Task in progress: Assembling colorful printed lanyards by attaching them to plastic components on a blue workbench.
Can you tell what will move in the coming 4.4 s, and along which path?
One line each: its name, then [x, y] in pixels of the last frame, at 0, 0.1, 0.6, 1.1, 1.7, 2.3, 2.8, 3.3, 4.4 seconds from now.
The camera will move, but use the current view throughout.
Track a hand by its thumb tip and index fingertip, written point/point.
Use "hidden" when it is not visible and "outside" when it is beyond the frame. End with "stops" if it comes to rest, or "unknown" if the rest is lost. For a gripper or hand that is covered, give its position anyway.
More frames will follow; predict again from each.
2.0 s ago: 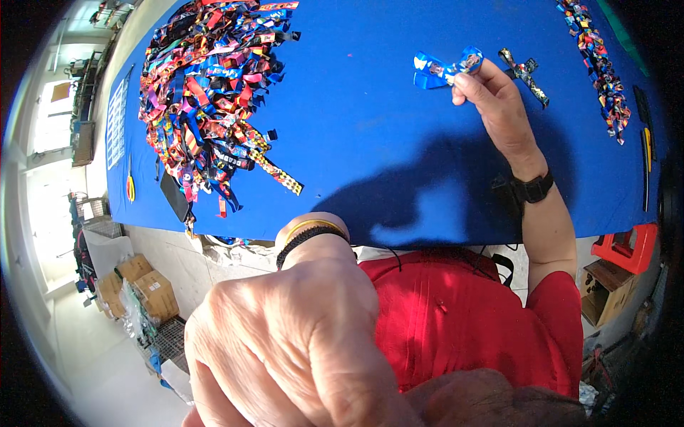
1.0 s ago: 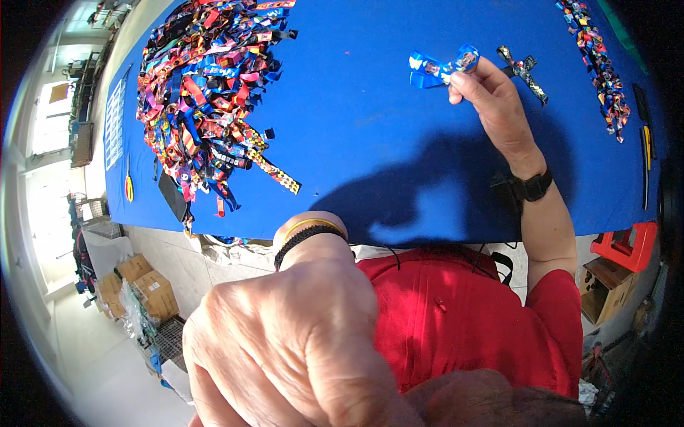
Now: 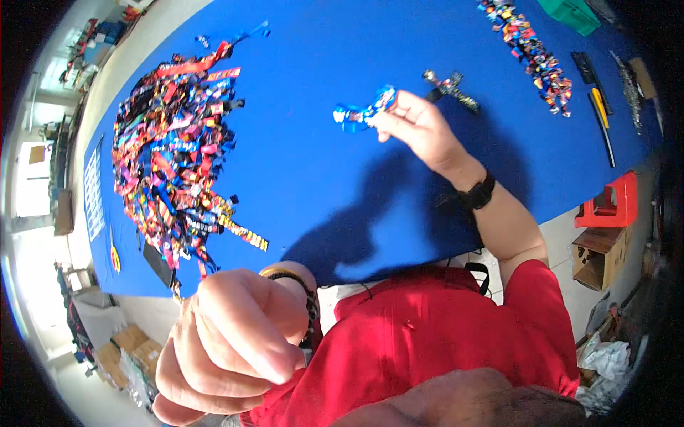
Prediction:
blue printed lanyard strap: [364, 112] [373, 108] [448, 81] [446, 87] stops
left hand: [186, 396]/[234, 399] [185, 397]/[237, 394] [158, 404]/[237, 399] [164, 406]/[257, 401] [185, 420]/[284, 395] [193, 420]/[285, 394] [189, 423]/[289, 401] [189, 417]/[287, 395] outside/[289, 405]
right hand: [380, 117]/[376, 117] [387, 115]/[381, 114] [460, 84]/[464, 94] [456, 90]/[463, 100] [456, 91]/[463, 97] [462, 94]/[472, 97] [464, 91]/[457, 85] [462, 88]/[458, 84] [486, 165]/[496, 157]

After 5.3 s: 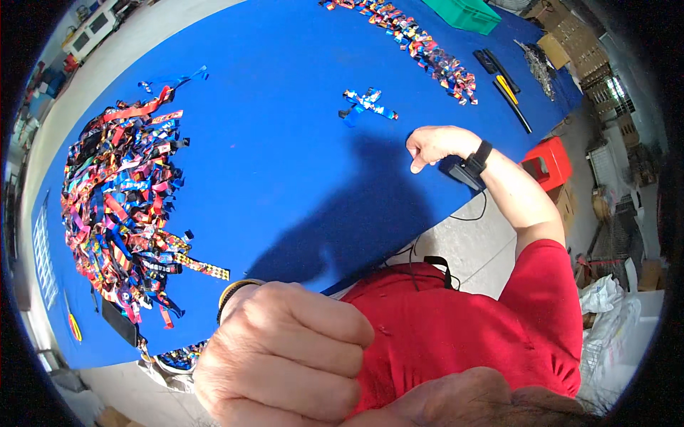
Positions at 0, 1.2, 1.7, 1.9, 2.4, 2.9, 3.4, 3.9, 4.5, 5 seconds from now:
left hand: outside/[304, 407] outside/[322, 405] outside/[336, 404] outside/[341, 397] [359, 420]/[354, 381] [389, 411]/[383, 372] [365, 419]/[361, 387] [363, 415]/[353, 385] [388, 403]/[371, 379] [413, 372]/[402, 336]
right hand: [415, 173]/[422, 162] [431, 143]/[431, 134] [463, 118]/[463, 116] [462, 122]/[463, 119] [466, 119]/[463, 117] [469, 118]/[464, 117] [470, 111]/[468, 111] [469, 111]/[467, 111] [472, 112]/[467, 107] [467, 111]/[465, 106]

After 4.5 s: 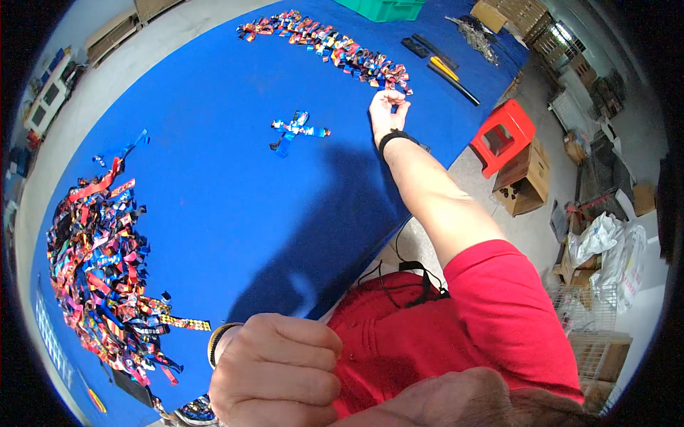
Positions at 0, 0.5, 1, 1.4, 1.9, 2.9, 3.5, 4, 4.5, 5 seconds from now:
left hand: outside/[317, 405] [336, 401]/[344, 362] [414, 163]/[418, 154] [419, 169]/[423, 164] [434, 161]/[434, 156] [415, 177]/[445, 159] [407, 261]/[448, 227] [347, 305]/[353, 263] [291, 313]/[281, 296] [291, 304]/[282, 289]
right hand: [414, 103]/[406, 100] [408, 105]/[404, 100] [405, 106]/[399, 98] [404, 110]/[401, 97] [402, 111]/[399, 97] [405, 115]/[403, 97] [399, 114]/[397, 95] [398, 110]/[398, 98] [381, 109]/[380, 108] [304, 120]/[299, 115]

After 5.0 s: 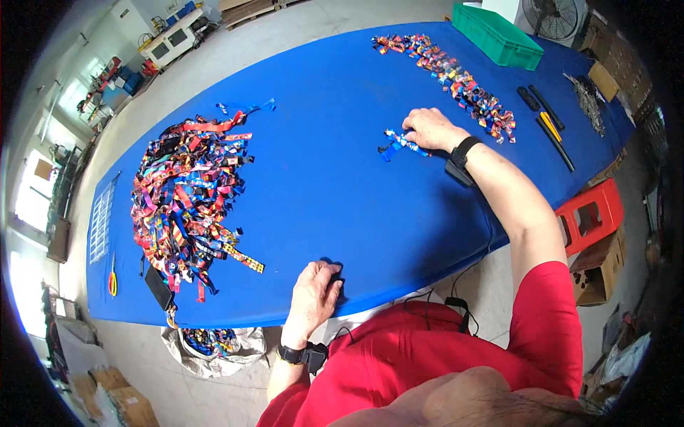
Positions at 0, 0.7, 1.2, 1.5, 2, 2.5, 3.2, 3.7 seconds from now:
blue printed lanyard strap: [400, 142] [398, 141] [398, 143] [399, 140] [425, 164] [468, 218] [480, 231] [470, 206]
black patterned lanyard straps: [385, 148] [384, 147] [385, 150] [386, 146] [415, 162] [459, 223] [471, 238] [460, 206]
right hand: [411, 136]/[407, 130] [408, 141]/[402, 135] [410, 141]/[405, 136] [411, 136]/[407, 131] [435, 159]/[432, 148] [476, 208]/[474, 195] [489, 219]/[488, 207] [478, 200]/[478, 191]

